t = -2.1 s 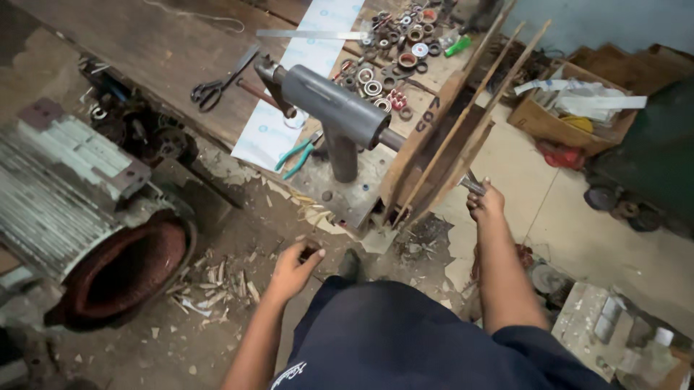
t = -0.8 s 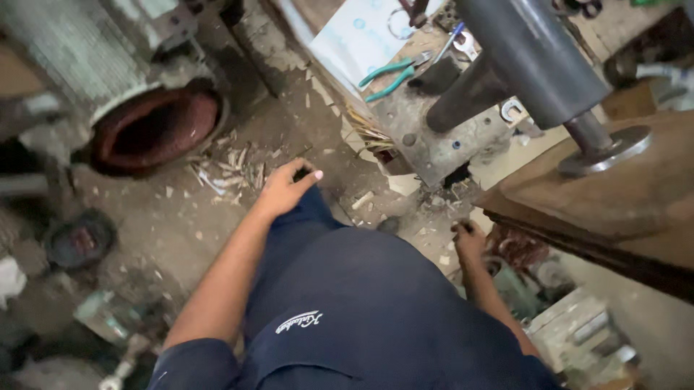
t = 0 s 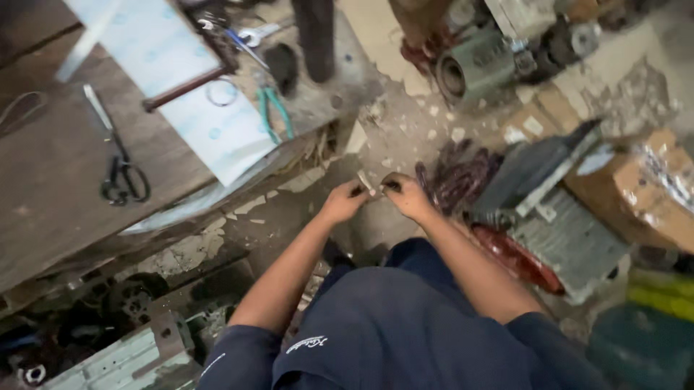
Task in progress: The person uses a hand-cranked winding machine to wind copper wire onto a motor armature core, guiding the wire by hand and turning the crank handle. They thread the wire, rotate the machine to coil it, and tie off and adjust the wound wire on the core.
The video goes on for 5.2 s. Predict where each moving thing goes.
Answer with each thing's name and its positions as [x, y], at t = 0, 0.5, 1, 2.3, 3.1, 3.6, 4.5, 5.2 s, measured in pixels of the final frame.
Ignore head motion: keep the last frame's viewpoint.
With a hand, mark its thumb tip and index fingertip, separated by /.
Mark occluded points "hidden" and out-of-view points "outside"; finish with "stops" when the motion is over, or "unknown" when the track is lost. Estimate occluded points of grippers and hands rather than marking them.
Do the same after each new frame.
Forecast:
thin copper wire: hidden hidden hidden hidden [458, 290] [410, 247] [519, 248] [525, 212]
left hand: [373, 192]/[365, 189] [392, 254]/[384, 255] [382, 224]/[375, 225] [370, 252]/[369, 249] [397, 241]/[401, 235] [404, 243]/[405, 237] [484, 222]/[487, 220] [510, 243]/[509, 239]
right hand: [377, 184]/[379, 180] [410, 252]/[412, 251] [397, 211]/[400, 196] [396, 259]/[397, 256] [404, 251]/[406, 240] [414, 236]/[412, 226] [575, 274]/[567, 243] [537, 187]/[534, 179]

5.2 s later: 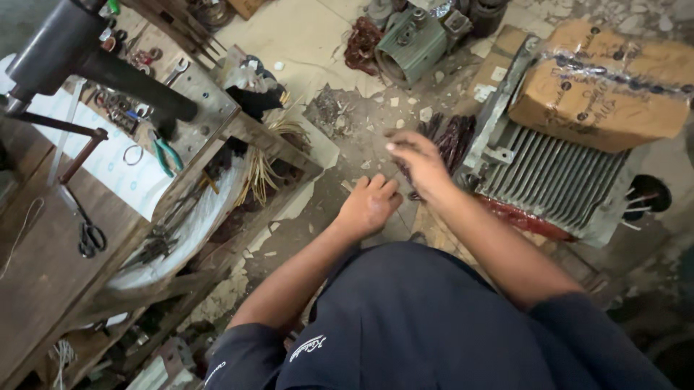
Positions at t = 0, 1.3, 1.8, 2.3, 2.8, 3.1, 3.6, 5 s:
thin copper wire: [395, 173] [350, 123] [344, 152] [344, 146] [305, 124] [297, 116] [293, 111] [285, 96]
left hand: [392, 207]/[394, 203] [302, 113]/[331, 114] [306, 121]/[334, 114] [314, 116]/[328, 123] [275, 102]/[288, 110] [269, 101]/[280, 108] [235, 102]/[248, 99] [252, 83]/[262, 86]
right hand: [392, 147]/[390, 141] [375, 113]/[372, 87] [360, 159]/[352, 156] [361, 154]/[354, 157] [335, 138]/[328, 142] [316, 124]/[308, 130] [334, 116]/[327, 122] [314, 96]/[304, 101]

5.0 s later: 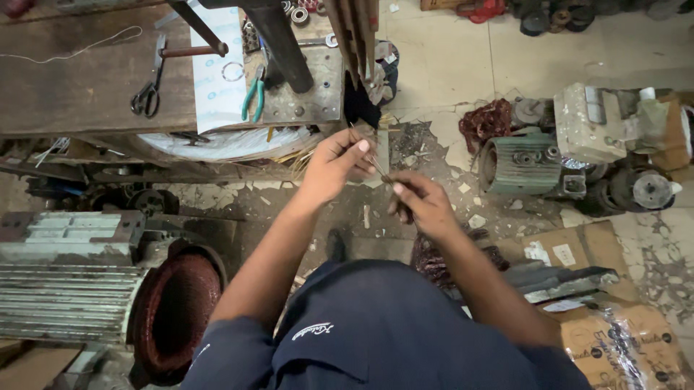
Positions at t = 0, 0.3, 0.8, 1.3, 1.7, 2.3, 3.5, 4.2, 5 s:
thin copper wire: [378, 169] [374, 170] [377, 161] [371, 161] [371, 175] [383, 206] [391, 212] [395, 184] [406, 183]
left hand: [363, 142]/[369, 148] [357, 146]/[368, 139] [363, 139]/[376, 133] [346, 127]/[356, 131] [318, 124]/[270, 96] [369, 205]/[364, 207] [379, 213]/[376, 218] [378, 160]/[379, 174] [382, 167]/[387, 177]
right hand: [400, 188]/[389, 180] [390, 191]/[383, 183] [390, 176]/[385, 167] [389, 183]/[380, 185] [395, 197]/[388, 197] [395, 215]/[390, 215] [400, 215]/[400, 209] [403, 193]/[407, 188] [414, 188]/[410, 184]

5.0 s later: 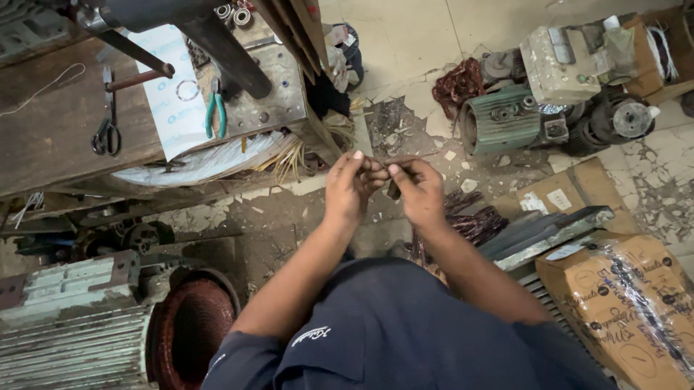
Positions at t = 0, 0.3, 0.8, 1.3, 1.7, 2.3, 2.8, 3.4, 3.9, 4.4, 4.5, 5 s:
thin copper wire: [384, 165] [374, 164] [376, 166] [375, 168] [381, 163] [394, 160] [372, 154] [389, 161] [400, 133] [430, 24] [417, 10] outside
left hand: [357, 154]/[364, 163] [354, 164]/[368, 168] [357, 172]/[371, 167] [359, 170]/[374, 168] [363, 183]/[370, 155] [362, 167]/[370, 177] [352, 166]/[359, 162] [353, 166]/[361, 163] [322, 154]/[326, 132] outside outside outside
right hand: [393, 168]/[389, 165] [392, 170]/[391, 168] [394, 170]/[393, 170] [390, 172]/[389, 171] [390, 166]/[389, 167] [388, 168]/[388, 170] [388, 163]/[387, 163] [388, 166]/[388, 166] [395, 142]/[395, 143] [424, 28]/[425, 33] [401, 13]/[404, 14] outside

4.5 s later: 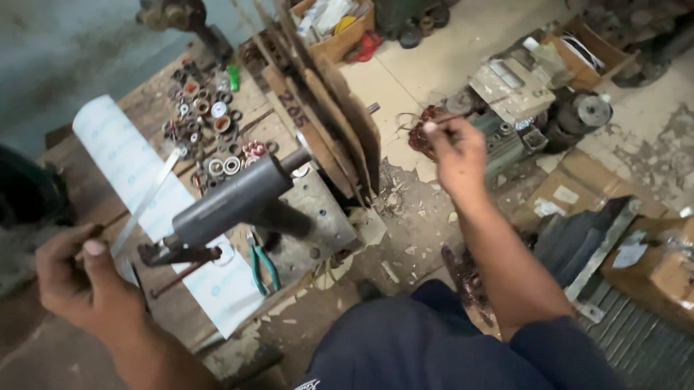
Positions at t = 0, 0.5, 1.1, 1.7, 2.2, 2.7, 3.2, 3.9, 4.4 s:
thin copper wire: [442, 120] [383, 120] [350, 129] [367, 111] [397, 104] [393, 86] [385, 83] [376, 109] [366, 125]
wooden coil former marked 205: [325, 114] [325, 114] [325, 114] [324, 121] [341, 124] [387, 142] [359, 126] [348, 120] [337, 133]
left hand: [93, 242]/[96, 237] [100, 228]/[121, 219] outside/[330, 23] [350, 101]/[357, 118] [342, 92]/[372, 115] [370, 80]/[399, 87] [369, 59]/[404, 73] outside/[378, 86] [297, 37]/[356, 97]
right hand: [429, 127]/[430, 127] [384, 122]/[385, 123] [378, 154]/[361, 135] [385, 139]/[383, 111] [417, 111]/[420, 112] [317, 23]/[331, 8] [372, 87]/[374, 52] [437, 219]/[443, 211] [395, 232]/[409, 211]

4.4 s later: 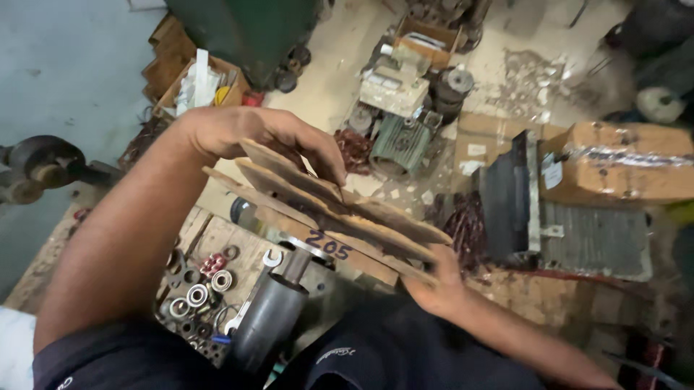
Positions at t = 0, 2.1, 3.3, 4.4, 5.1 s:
thin copper wire: [343, 197] [386, 251] hidden hidden hidden
wooden coil former marked 205: [331, 222] [340, 255] stops
black folded pad: hidden hidden [271, 373] [255, 369] [328, 388]
left hand: [274, 166]/[331, 181] [315, 277]/[242, 287] outside outside outside
right hand: [406, 271]/[408, 246] [396, 266]/[394, 262] outside [288, 348]/[290, 336] [345, 341]/[345, 336]

